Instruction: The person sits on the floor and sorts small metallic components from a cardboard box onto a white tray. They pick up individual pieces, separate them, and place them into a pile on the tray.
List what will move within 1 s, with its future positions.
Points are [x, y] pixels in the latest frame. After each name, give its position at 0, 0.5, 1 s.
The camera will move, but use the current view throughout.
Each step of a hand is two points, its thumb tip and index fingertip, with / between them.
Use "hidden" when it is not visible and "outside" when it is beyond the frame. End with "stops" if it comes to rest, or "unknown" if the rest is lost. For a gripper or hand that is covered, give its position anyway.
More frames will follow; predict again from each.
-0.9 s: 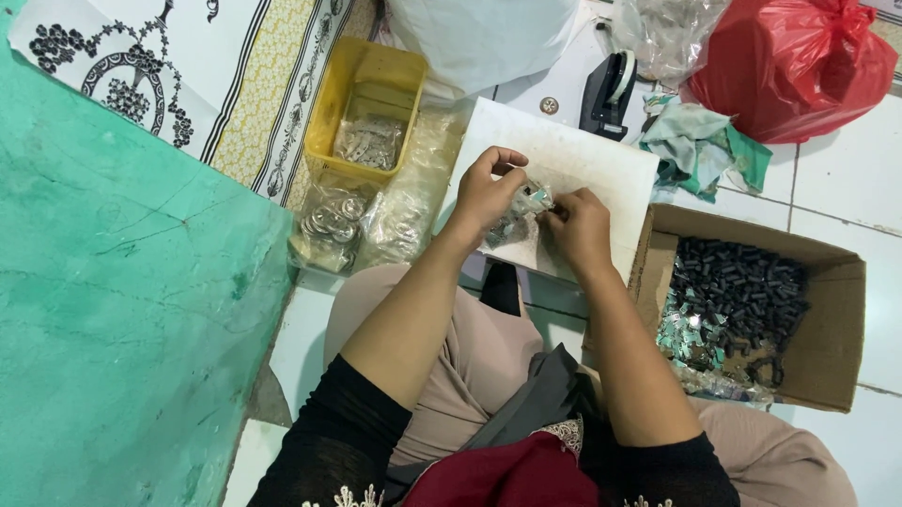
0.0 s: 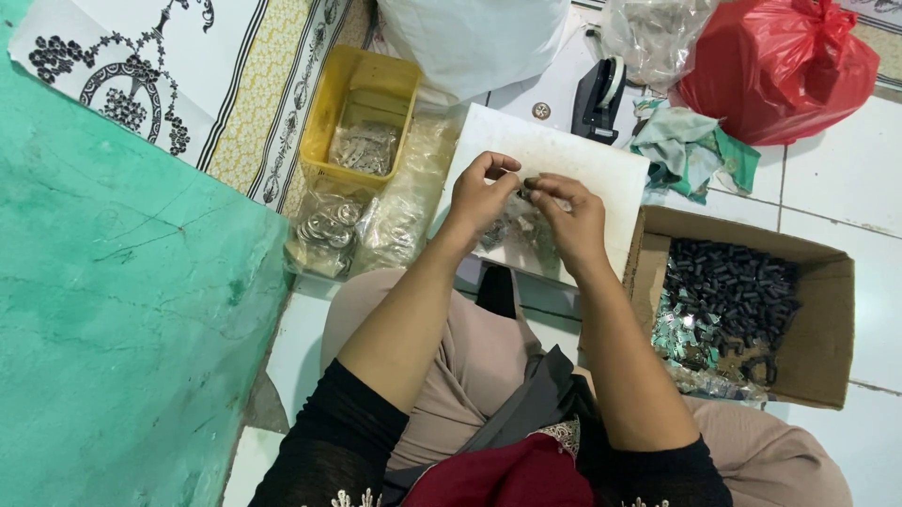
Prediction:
small clear plastic bag of metal parts: [519, 215] [542, 210] [561, 206]
left hand: [517, 182]/[519, 169] [536, 183]/[531, 178] [551, 189]/[550, 193]
right hand: [531, 193]/[534, 182] [553, 192]/[560, 178] [600, 197]/[585, 195]

